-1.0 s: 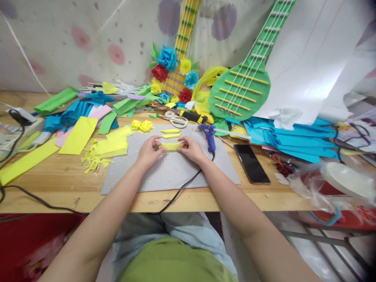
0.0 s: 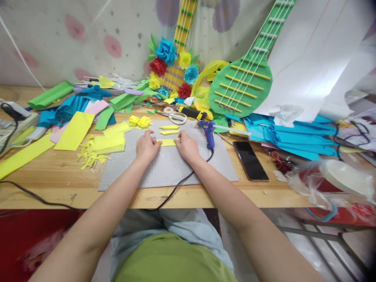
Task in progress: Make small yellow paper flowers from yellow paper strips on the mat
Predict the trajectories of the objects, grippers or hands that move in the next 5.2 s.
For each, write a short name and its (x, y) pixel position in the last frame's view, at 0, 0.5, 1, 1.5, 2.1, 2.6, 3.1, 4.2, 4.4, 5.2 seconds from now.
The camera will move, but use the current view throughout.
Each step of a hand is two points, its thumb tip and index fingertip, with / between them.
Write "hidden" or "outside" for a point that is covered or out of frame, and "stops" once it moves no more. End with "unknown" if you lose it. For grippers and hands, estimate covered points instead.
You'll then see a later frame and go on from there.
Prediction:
left hand: (160, 141)/(154, 133) (160, 141)/(157, 139) (165, 142)/(160, 141) (167, 144)/(160, 141) (164, 144)/(158, 140) (162, 143)/(157, 139) (165, 145)/(164, 145) (163, 150)/(165, 149) stops
right hand: (176, 140)/(178, 136) (176, 140)/(178, 138) (172, 140)/(178, 138) (181, 142)/(179, 137) (175, 142)/(172, 141) (176, 141)/(174, 137) (174, 143)/(169, 140) (173, 146)/(174, 147) stops

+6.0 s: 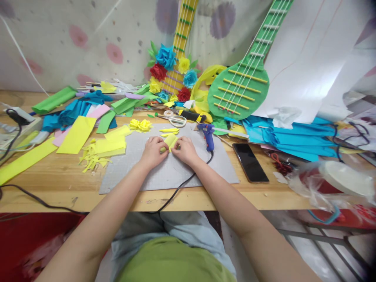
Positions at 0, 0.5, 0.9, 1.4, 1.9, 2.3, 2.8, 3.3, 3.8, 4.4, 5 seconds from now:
left hand: (167, 151)/(167, 150) (169, 151)/(167, 150) (171, 150)/(168, 150) (154, 150)/(162, 145) (162, 147)/(164, 142) (165, 147)/(166, 143) (170, 154)/(172, 149) (164, 152)/(170, 142) (168, 151)/(171, 152) (169, 148)/(170, 142) (168, 148)/(168, 140)
right hand: (173, 149)/(175, 150) (179, 148)/(175, 139) (175, 149)/(172, 139) (175, 148)/(173, 139) (180, 148)/(174, 147) (180, 144)/(179, 139) (182, 142)/(185, 134) (180, 144)/(180, 134) (179, 146)/(173, 138) (176, 149)/(172, 140) (175, 149)/(171, 142)

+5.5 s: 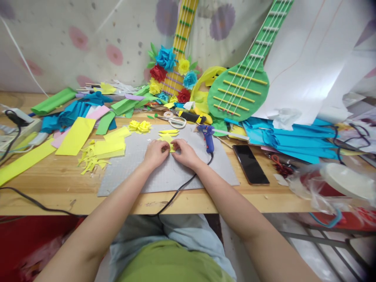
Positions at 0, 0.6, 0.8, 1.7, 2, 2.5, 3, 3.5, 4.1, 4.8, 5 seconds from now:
left hand: (168, 150)/(170, 150) (169, 150)/(170, 150) (170, 151)/(169, 150) (167, 150)/(169, 149) (167, 150)/(169, 149) (166, 149)/(168, 149) (155, 149)/(162, 142) (161, 148)/(163, 141) (171, 152)/(175, 148) (169, 152)/(175, 148) (168, 153)/(175, 147)
right hand: (175, 153)/(171, 144) (175, 152)/(171, 145) (175, 151)/(171, 145) (171, 151)/(169, 146) (175, 152)/(169, 146) (173, 152)/(169, 147) (173, 153)/(169, 146) (182, 152)/(175, 140) (183, 151)/(177, 138) (184, 150)/(179, 137) (184, 149)/(181, 136)

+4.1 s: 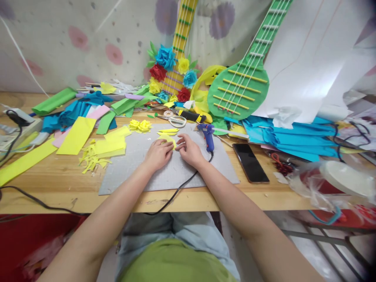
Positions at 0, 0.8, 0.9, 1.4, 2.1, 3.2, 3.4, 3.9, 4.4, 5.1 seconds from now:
left hand: (171, 151)/(175, 147) (169, 151)/(175, 147) (168, 152)/(175, 147) (166, 154)/(174, 135) (162, 147)/(163, 141) (168, 148)/(169, 142) (165, 149)/(168, 140) (161, 151)/(168, 141) (160, 150)/(165, 138) (165, 148)/(170, 140)
right hand: (183, 150)/(177, 138) (184, 149)/(179, 136) (184, 148)/(181, 135) (183, 147)/(180, 135) (177, 151)/(172, 141) (174, 148)/(168, 141) (174, 147)/(169, 141) (171, 147)/(166, 141) (169, 148)/(165, 144) (179, 147)/(172, 138)

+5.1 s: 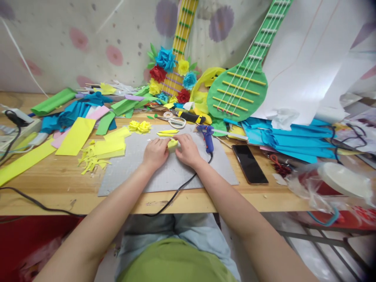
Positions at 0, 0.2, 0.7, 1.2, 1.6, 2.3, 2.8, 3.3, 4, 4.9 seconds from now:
left hand: (165, 149)/(170, 141) (167, 150)/(170, 139) (165, 151)/(167, 151) (167, 152)/(167, 152) (168, 149)/(166, 152) (170, 149)/(169, 149) (170, 150)/(169, 150) (167, 150)/(169, 150) (163, 148)/(166, 148) (169, 153)/(173, 143)
right hand: (179, 148)/(172, 139) (177, 150)/(170, 138) (178, 150)/(175, 150) (175, 148)/(175, 149) (174, 147)/(176, 149) (174, 147)/(175, 147) (181, 147)/(178, 142) (177, 150)/(173, 151) (181, 147)/(176, 141) (176, 153)/(172, 142)

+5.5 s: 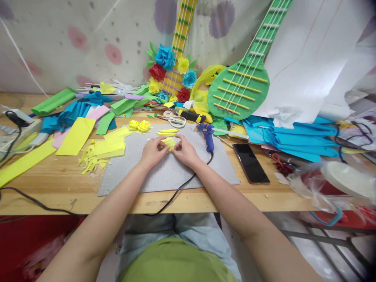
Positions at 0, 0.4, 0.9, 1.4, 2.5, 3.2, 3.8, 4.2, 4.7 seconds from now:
left hand: (168, 147)/(167, 139) (168, 148)/(167, 140) (168, 150)/(168, 141) (169, 149)/(168, 150) (163, 150)/(168, 149) (151, 149)/(157, 138) (163, 148)/(164, 147) (162, 151)/(164, 142) (164, 149)/(164, 141)
right hand: (174, 150)/(174, 137) (175, 149)/(176, 135) (176, 150)/(174, 136) (176, 151)/(174, 137) (174, 152)/(172, 139) (173, 154)/(170, 143) (179, 148)/(174, 147) (176, 150)/(173, 150) (174, 149)/(173, 145)

